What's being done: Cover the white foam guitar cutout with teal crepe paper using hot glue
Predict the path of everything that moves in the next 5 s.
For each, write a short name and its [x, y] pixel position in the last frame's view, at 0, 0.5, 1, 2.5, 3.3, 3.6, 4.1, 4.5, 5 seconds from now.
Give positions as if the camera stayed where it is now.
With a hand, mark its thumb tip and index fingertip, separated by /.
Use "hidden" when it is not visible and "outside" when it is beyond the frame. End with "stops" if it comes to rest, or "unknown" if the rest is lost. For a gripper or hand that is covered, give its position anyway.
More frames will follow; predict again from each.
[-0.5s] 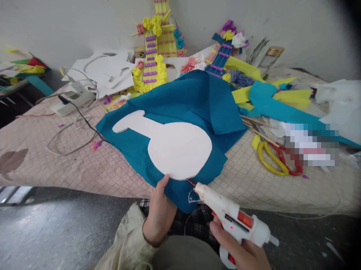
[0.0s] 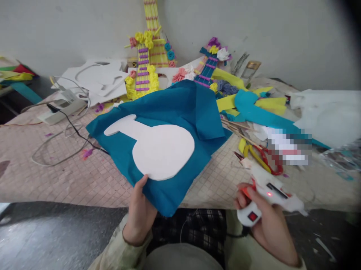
white foam guitar cutout: [157, 149] [150, 146] [149, 151] [146, 149] [147, 148] stops
teal crepe paper sheet: [165, 133] [161, 133] [164, 135] [162, 128] [167, 127] [167, 126] [166, 126] [161, 129] [161, 130]
white hot glue gun: [266, 192] [246, 196] [227, 200] stops
left hand: [146, 173]/[146, 163] [133, 169]/[137, 159] [126, 177]/[134, 168] [146, 188]/[144, 189] [145, 184]/[139, 191] [145, 182]/[140, 189] [145, 181]/[141, 186] [145, 181]/[145, 179] [145, 183]/[144, 181]

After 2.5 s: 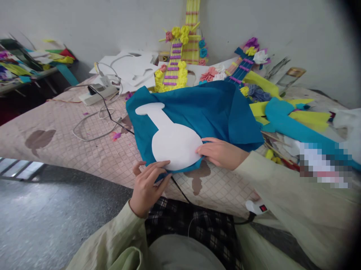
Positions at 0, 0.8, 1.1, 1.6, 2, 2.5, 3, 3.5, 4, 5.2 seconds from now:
teal crepe paper sheet: [191, 124] [195, 123] [196, 122] [194, 122] [189, 124] [189, 125] [196, 123] [194, 123] [197, 122] [201, 122]
thin wooden stick: hidden hidden hidden hidden hidden hidden [274, 167] [209, 165] [214, 146] [197, 164]
left hand: [168, 176]/[167, 177] [167, 173]/[162, 178] [167, 172]/[163, 176] [167, 171]/[164, 174] [167, 171]/[168, 169] [168, 172]/[166, 170] [167, 167]/[168, 167] [168, 167]/[169, 168] [167, 169]/[167, 169] [169, 170]/[173, 165]
right hand: [205, 155]/[200, 158] [193, 159]/[195, 158] [191, 169]/[193, 158] [196, 163]/[196, 158] [248, 137]/[248, 137] [277, 147]/[277, 145] [269, 171]/[261, 172] [216, 165]/[211, 165] [216, 141]/[215, 148] [197, 164]/[197, 168]

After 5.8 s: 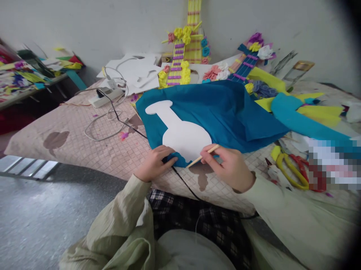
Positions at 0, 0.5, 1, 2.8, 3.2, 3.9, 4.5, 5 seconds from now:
white foam guitar cutout: [182, 137] [182, 136] [183, 136] [189, 140] [188, 140] [195, 143] stops
teal crepe paper sheet: [206, 119] [207, 119] [207, 120] [210, 121] [209, 121] [213, 125] stops
thin wooden stick: [202, 157] [199, 158] [207, 160] [249, 204] [228, 177] [229, 170] [223, 167] [220, 168]
left hand: [176, 159]/[178, 156] [179, 158]/[178, 154] [177, 157]/[177, 153] [188, 169]/[188, 167] [188, 168]/[188, 166] [193, 171]/[190, 172] [195, 168]/[193, 168] [195, 168]/[193, 168]
right hand: [203, 154]/[202, 158] [200, 159]/[198, 161] [208, 159]/[207, 161] [250, 211]/[247, 198] [231, 181]/[227, 175] [230, 168]/[227, 168] [225, 165]/[223, 164] [219, 167]/[217, 167]

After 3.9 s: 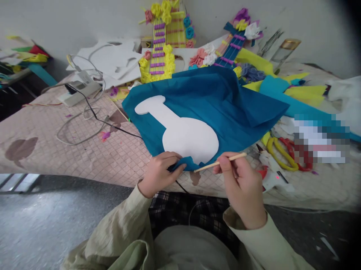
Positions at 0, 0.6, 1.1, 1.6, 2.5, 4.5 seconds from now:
white foam guitar cutout: [184, 137] [185, 134] [185, 135] [184, 132] [186, 122] [186, 131]
teal crepe paper sheet: [202, 115] [203, 113] [203, 113] [201, 113] [195, 109] [199, 116]
thin wooden stick: [220, 163] [214, 159] [211, 162] [209, 158] [207, 153] hidden
left hand: [184, 166]/[181, 168] [186, 163]/[184, 163] [186, 163]/[183, 164] [184, 159]/[183, 161] [189, 146]/[182, 154] [149, 152]/[151, 138]
right hand: [221, 161]/[218, 160] [216, 158]/[213, 157] [210, 160]/[207, 161] unknown

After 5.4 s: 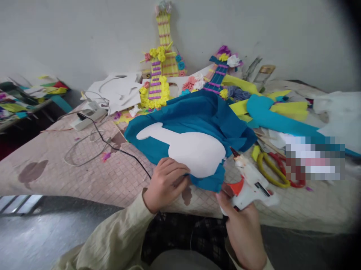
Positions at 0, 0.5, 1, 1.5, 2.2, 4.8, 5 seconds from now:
white foam guitar cutout: [189, 151] [196, 156] [196, 156] [198, 154] [196, 150] [161, 113] [161, 113]
teal crepe paper sheet: [193, 137] [196, 142] [192, 142] [192, 141] [192, 137] [154, 131] [157, 128]
white hot glue gun: [252, 184] [258, 189] [265, 195] [272, 201] [272, 185] [244, 107] [266, 100]
left hand: [185, 177]/[191, 176] [200, 196]/[208, 193] [203, 199]/[210, 195] [203, 196]/[209, 192] [201, 200]/[207, 192] unknown

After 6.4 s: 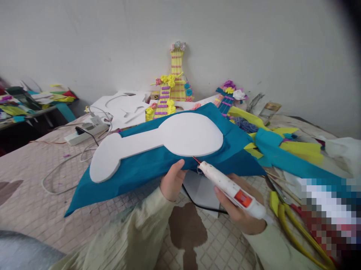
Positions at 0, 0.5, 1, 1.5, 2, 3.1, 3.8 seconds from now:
white hot glue gun: [232, 191] [231, 192] [234, 191] [238, 190] [242, 189] [252, 181] [254, 175]
left hand: [183, 159]/[182, 144] [184, 160]/[183, 146] [180, 157]/[178, 141] [175, 155]/[176, 140] [172, 154]/[171, 139] [169, 154]/[167, 138] [173, 156]/[174, 141]
right hand: [220, 186]/[220, 192] [219, 187]/[222, 193] [220, 186]/[222, 194] [222, 187]/[220, 191] [226, 186]/[222, 189] [231, 181]/[233, 192] [233, 173]/[240, 194]

